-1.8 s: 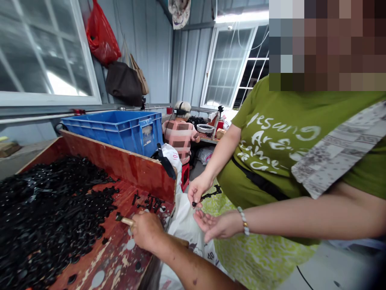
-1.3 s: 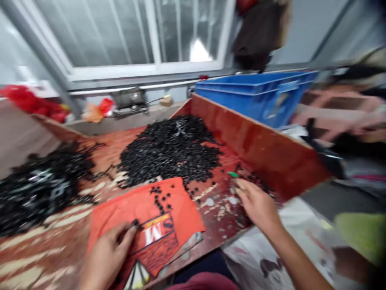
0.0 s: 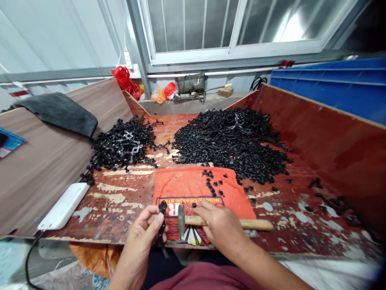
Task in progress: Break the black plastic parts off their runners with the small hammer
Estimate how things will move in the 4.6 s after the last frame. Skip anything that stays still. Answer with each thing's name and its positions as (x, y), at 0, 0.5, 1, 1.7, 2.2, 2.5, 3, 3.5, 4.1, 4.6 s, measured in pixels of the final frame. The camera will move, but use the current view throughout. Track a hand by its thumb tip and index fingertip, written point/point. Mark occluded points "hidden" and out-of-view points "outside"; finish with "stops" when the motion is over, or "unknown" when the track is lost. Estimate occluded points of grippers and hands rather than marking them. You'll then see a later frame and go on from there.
small wooden-handled hammer: (217, 222) (226, 227) (238, 233) (241, 231) (240, 235) (230, 230) (232, 230) (234, 225) (229, 225) (245, 236)
black plastic lattice runner: (162, 224) (197, 249) (201, 233) (201, 220) (203, 227) (203, 233) (204, 221) (200, 213) (200, 220) (189, 207)
left hand: (164, 212)/(162, 215) (209, 256)/(193, 240) (189, 234)/(181, 208) (173, 226)/(169, 201) (195, 237)/(199, 221) (211, 228)/(203, 239) (203, 215)/(196, 231) (202, 225)/(201, 218) (199, 207)/(195, 221) (191, 201)/(182, 214)

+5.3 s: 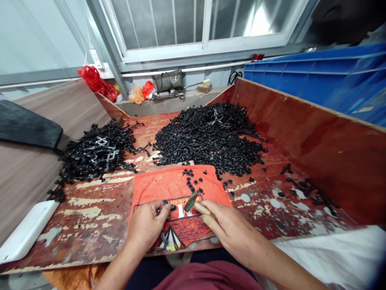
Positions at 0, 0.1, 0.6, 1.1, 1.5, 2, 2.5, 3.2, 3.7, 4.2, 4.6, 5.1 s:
small wooden-handled hammer: (214, 221) (218, 218) (226, 228) (224, 233) (203, 219) (203, 220) (220, 197) (224, 211) (226, 213) (226, 213) (223, 217) (221, 222)
black plastic lattice runner: (165, 212) (166, 212) (166, 212) (167, 211) (166, 212) (168, 211) (152, 203) (163, 198) (172, 192) (170, 192) stops
left hand: (170, 205)/(163, 220) (169, 205)/(163, 220) (169, 204)/(165, 219) (170, 205)/(166, 219) (167, 204)/(171, 214) (167, 205)/(169, 213) (163, 203)/(156, 202) (178, 200)/(165, 198) (188, 198)/(173, 193) (188, 199)/(173, 195) (187, 198)/(174, 191) (185, 196)/(174, 195)
right hand: (205, 216)/(195, 212) (207, 211)/(197, 206) (211, 207)/(204, 202) (216, 232)/(202, 208) (200, 217)/(186, 193) (196, 215)/(182, 197) (203, 190)/(204, 196) (214, 207)/(205, 196) (218, 210)/(207, 202) (218, 211)/(207, 198) (216, 212)/(203, 197) (216, 215)/(203, 194)

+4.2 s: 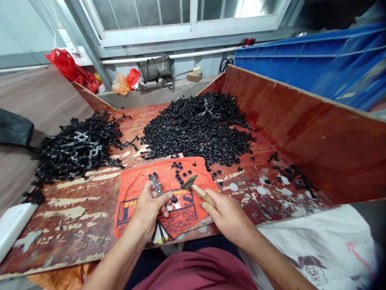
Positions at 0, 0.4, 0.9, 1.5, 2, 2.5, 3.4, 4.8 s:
small wooden-handled hammer: (213, 204) (210, 207) (207, 213) (202, 212) (193, 210) (187, 223) (195, 202) (206, 214)
black plastic lattice runner: (156, 187) (156, 187) (156, 189) (158, 189) (153, 193) (154, 225) (130, 212) (165, 197)
left hand: (175, 192)/(160, 189) (174, 192)/(162, 185) (172, 190)/(161, 189) (173, 190)/(163, 190) (165, 189)/(164, 188) (163, 216)/(158, 212) (144, 200)/(136, 215) (177, 195)/(170, 204)
right hand: (205, 202)/(195, 190) (203, 204)/(191, 190) (202, 207)/(189, 187) (195, 210)/(183, 189) (178, 212)/(177, 204) (179, 223)/(175, 227) (181, 197)/(181, 199) (203, 213)/(189, 193)

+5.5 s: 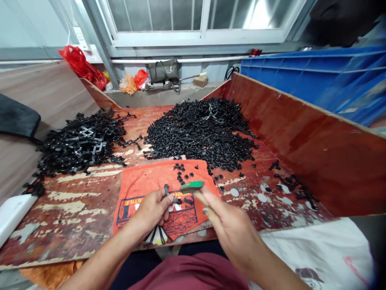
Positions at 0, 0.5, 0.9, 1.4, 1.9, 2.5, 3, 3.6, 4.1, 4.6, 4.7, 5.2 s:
small wooden-handled hammer: (212, 213) (210, 223) (245, 203) (225, 200) (181, 209) (192, 211) (197, 209) (198, 210) (199, 210) (205, 208) (202, 199) (199, 196)
black plastic lattice runner: (167, 197) (165, 194) (154, 194) (138, 195) (140, 198) (128, 191) hidden hidden hidden hidden hidden hidden
right hand: (204, 212)/(192, 190) (198, 223)/(190, 211) (229, 190)/(222, 187) (210, 190)/(211, 197) (181, 206)/(166, 192) (187, 209)/(176, 203) (194, 213)/(189, 208) (194, 216)/(189, 210) (192, 214)/(189, 211) (185, 212)/(184, 211) (183, 206)/(183, 205) (181, 185)/(182, 188)

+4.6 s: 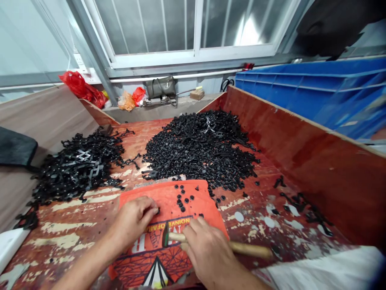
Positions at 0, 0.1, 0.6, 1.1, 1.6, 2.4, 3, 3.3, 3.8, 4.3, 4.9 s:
small wooden-handled hammer: (208, 243) (204, 232) (199, 231) stops
left hand: (155, 209)/(155, 216) (156, 218)/(158, 222) (153, 206)/(153, 211) (147, 212)/(146, 218) (168, 197)/(172, 201) (157, 191)/(162, 193) (153, 180)/(154, 183) (137, 175)/(138, 177) (152, 170)/(154, 171) (147, 175)/(148, 176) (160, 206)/(159, 212)
right hand: (187, 244)/(185, 243) (184, 237)/(185, 236) (181, 211)/(183, 214) (168, 218)/(170, 207) (189, 206)/(188, 209) (183, 185)/(183, 190) (186, 174)/(186, 176) (189, 169)/(190, 165) (194, 170)/(191, 166) (192, 170)/(189, 166) (171, 200)/(169, 212)

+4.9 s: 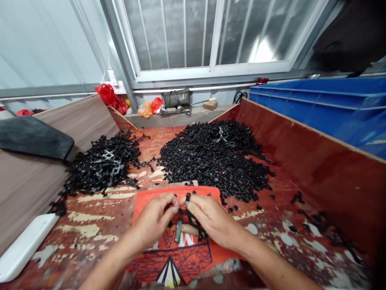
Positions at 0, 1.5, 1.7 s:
small wooden-handled hammer: (211, 236) (218, 238) (219, 241)
black plastic lattice runner: (188, 213) (156, 273) (143, 268)
left hand: (177, 206)/(175, 212) (158, 250)/(161, 233) (151, 245)/(154, 248)
right hand: (188, 200)/(185, 213) (206, 237)/(205, 237) (205, 236)/(205, 237)

